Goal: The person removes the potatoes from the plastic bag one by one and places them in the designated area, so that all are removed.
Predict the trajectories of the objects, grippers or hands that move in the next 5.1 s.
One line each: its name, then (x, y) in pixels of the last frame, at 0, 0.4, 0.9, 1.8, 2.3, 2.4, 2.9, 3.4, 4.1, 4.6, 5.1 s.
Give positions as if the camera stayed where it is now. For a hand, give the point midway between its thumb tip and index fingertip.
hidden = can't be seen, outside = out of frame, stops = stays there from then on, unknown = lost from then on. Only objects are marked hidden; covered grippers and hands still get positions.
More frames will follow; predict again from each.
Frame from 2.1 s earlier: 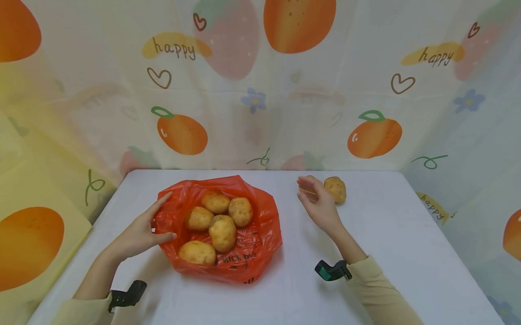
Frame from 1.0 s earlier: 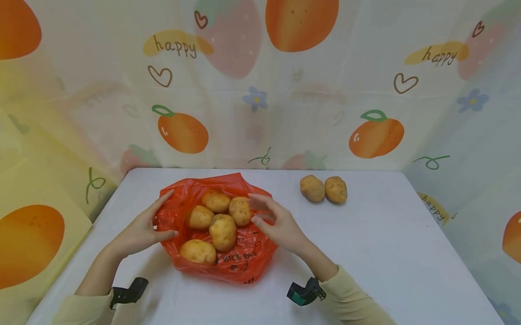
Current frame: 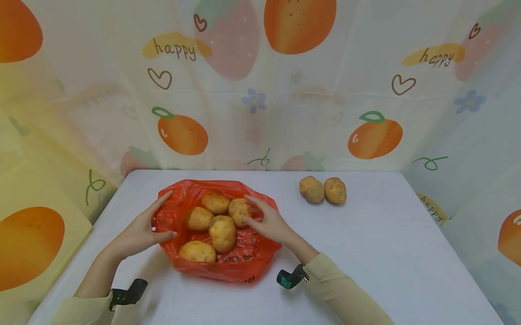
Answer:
speckled yellow potato: (239, 212) (240, 212) (240, 211) (241, 209) (239, 210) (239, 210) (238, 210) (240, 207) (241, 205) (246, 202) (256, 202)
right hand: (240, 207) (241, 205) (240, 206) (238, 205) (236, 205) (235, 205) (234, 206) (234, 204) (237, 202) (241, 201) (254, 203)

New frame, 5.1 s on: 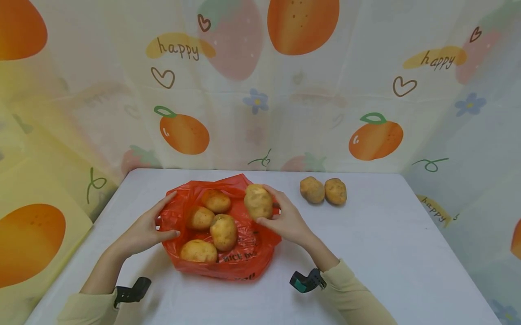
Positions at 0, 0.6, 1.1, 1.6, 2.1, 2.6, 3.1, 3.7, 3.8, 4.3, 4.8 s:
speckled yellow potato: (258, 201) (282, 199) (308, 196) (332, 193) (351, 189) (360, 188) (360, 192) stops
right hand: (255, 202) (279, 201) (304, 198) (328, 194) (347, 189) (356, 187) stops

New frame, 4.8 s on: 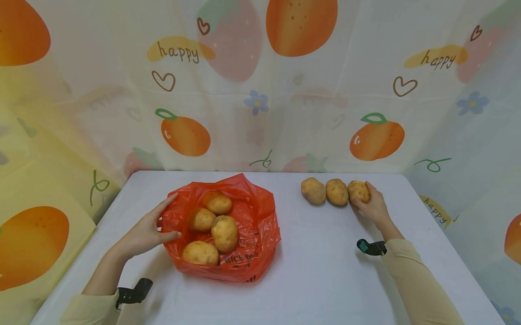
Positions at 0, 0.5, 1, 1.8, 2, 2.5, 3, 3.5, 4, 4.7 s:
right hand: (355, 190) (357, 188) (341, 190) (311, 195) (306, 196) (285, 200) (263, 207) (248, 211) (239, 214) (226, 223)

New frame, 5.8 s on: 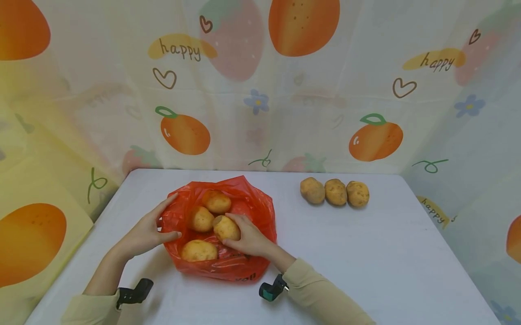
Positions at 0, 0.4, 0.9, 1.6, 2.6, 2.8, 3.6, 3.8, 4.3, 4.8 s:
yellow potato with a dark patch: (226, 229) (228, 226) (229, 223) (258, 209) (301, 207) (308, 208) (322, 212) stops
right hand: (220, 226) (221, 222) (224, 220) (256, 209) (297, 206) (304, 206) (317, 210) (318, 210) (316, 213) (314, 213)

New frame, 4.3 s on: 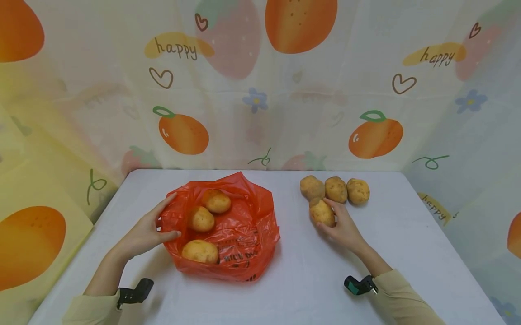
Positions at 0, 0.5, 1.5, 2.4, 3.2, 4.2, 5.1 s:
right hand: (315, 211) (314, 211) (311, 209) (311, 208) (316, 204) (291, 202) (254, 218)

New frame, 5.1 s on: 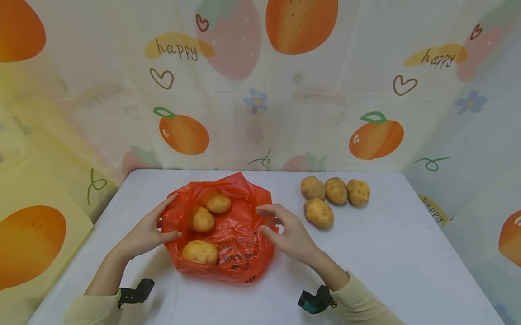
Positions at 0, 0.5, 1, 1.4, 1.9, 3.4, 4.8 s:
large oval yellow potato: (199, 253) (199, 253) (199, 253) (199, 253) (200, 252) (199, 250) (224, 230)
right hand: (254, 219) (228, 230) (211, 242) (205, 246) (201, 251) (195, 247) (222, 229)

